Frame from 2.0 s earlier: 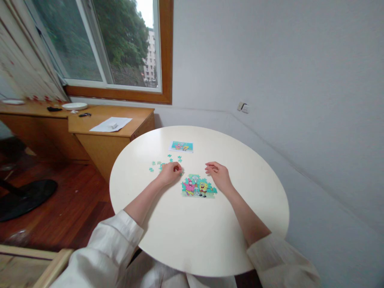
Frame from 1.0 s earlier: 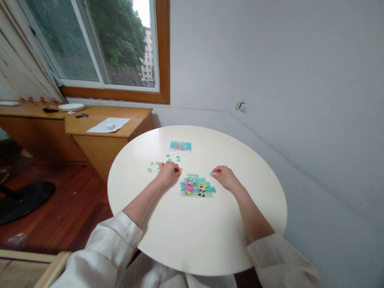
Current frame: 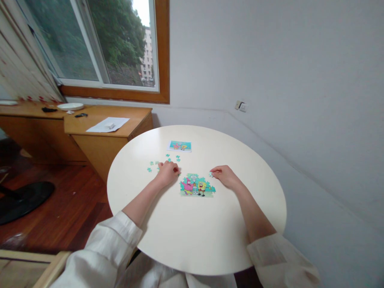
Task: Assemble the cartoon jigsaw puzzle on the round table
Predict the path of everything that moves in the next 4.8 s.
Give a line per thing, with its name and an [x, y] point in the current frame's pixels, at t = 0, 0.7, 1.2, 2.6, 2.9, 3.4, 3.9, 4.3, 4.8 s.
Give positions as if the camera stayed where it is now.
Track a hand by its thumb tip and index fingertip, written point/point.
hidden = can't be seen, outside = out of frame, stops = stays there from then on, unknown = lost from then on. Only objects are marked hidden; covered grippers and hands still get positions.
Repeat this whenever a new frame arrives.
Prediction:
turquoise jigsaw piece: [211, 175] [211, 183] [211, 183] [208, 169] [204, 172] [202, 175] [201, 174] [201, 174] [205, 170]
right hand: [211, 174]/[209, 174] [210, 183]/[211, 183] [211, 184]/[211, 184] [209, 168]/[204, 167] [204, 171]/[202, 171] [203, 173]/[199, 174] [201, 173]/[198, 173] [201, 172]/[198, 171] [205, 167]/[202, 167]

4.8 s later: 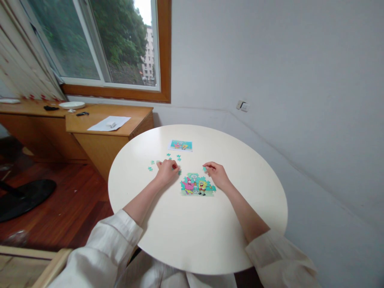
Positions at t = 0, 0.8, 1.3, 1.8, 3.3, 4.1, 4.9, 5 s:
turquoise jigsaw piece: [205, 170] [204, 170] [200, 170] [194, 174] [186, 173] [182, 170] [187, 175] [190, 174]
left hand: [178, 167]/[177, 172] [178, 167]/[177, 171] [181, 169]/[183, 170] [192, 177]/[194, 173] [184, 171]/[185, 173] [182, 170]/[184, 169] [183, 176]/[188, 175] [187, 177]/[191, 174]
right hand: [205, 167]/[202, 167] [204, 167]/[203, 167] [201, 171]/[199, 168] [194, 174]/[191, 168] [198, 172]/[195, 166] [206, 168]/[201, 163] [200, 170]/[196, 168] [196, 172]/[193, 169]

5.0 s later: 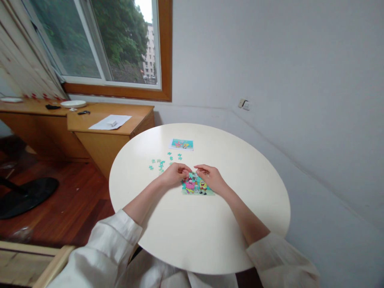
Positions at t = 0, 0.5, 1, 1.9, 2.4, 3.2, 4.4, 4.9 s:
turquoise jigsaw piece: [191, 174] [206, 168] [205, 172] [204, 175] [204, 176] stops
left hand: [188, 177]/[191, 174] [188, 168]/[185, 170] [184, 166]/[183, 169] [185, 166]/[183, 169] [184, 166]/[183, 169] [186, 168]/[184, 171] [174, 160]/[174, 164] [165, 157]/[168, 158]
right hand: [197, 172]/[193, 169] [204, 167]/[203, 166] [206, 171]/[204, 171] [203, 173]/[203, 173] [204, 173]/[203, 174] [204, 173]/[204, 174] [211, 164]/[213, 165] [213, 165]/[214, 164]

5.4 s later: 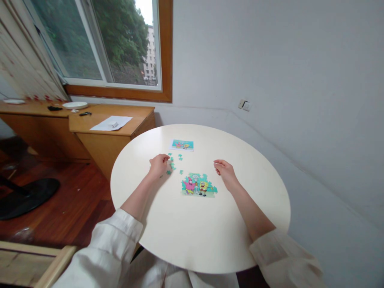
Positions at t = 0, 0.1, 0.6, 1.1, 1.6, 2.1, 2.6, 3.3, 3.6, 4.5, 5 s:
turquoise jigsaw piece: hidden hidden hidden hidden hidden hidden [163, 167] [163, 168] [162, 169] [186, 167] [192, 174]
left hand: [165, 159]/[170, 159] [162, 159]/[168, 158] [168, 161]/[170, 161] [168, 165]/[173, 166] [169, 165]/[173, 163] [169, 160]/[170, 160] [151, 152]/[154, 151] [161, 172]/[163, 170] [160, 171]/[163, 170] [186, 169]/[184, 167] [193, 174]/[190, 173]
right hand: [213, 164]/[214, 163] [213, 164]/[214, 163] [212, 165]/[213, 164] [212, 165]/[212, 164] [212, 165]/[212, 164] [212, 166]/[212, 164] [212, 166]/[212, 165] [211, 166]/[211, 165] [211, 166]/[211, 165] [209, 165]/[208, 166] [195, 174]/[192, 170]

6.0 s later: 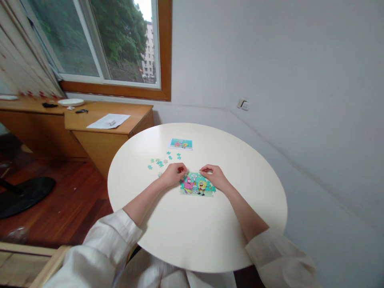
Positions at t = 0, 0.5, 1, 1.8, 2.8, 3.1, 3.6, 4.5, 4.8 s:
left hand: [184, 172]/[186, 174] [188, 179]/[189, 176] [188, 178]/[190, 177] [187, 177]/[189, 177] [189, 180]/[196, 179] [197, 189]/[202, 181] [199, 192]/[204, 179] [195, 179]/[198, 174] [191, 171]/[193, 170]

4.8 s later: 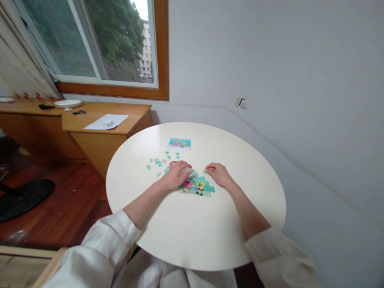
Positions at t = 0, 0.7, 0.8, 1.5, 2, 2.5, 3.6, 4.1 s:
turquoise jigsaw piece: hidden [193, 172] [194, 173] [185, 171] [185, 172] [186, 173] [187, 176] [187, 176]
turquoise jigsaw piece: [205, 170] [196, 172] [196, 173] [206, 171] stops
left hand: [190, 170]/[192, 170] [196, 175]/[193, 173] [196, 175]/[193, 173] [185, 169]/[184, 170] [187, 172]/[184, 172] [186, 171]/[184, 172] [177, 161]/[175, 164] [162, 151]/[161, 157]
right hand: [205, 170]/[205, 171] [194, 172]/[195, 172] [193, 173]/[194, 173] [205, 170]/[204, 172] stops

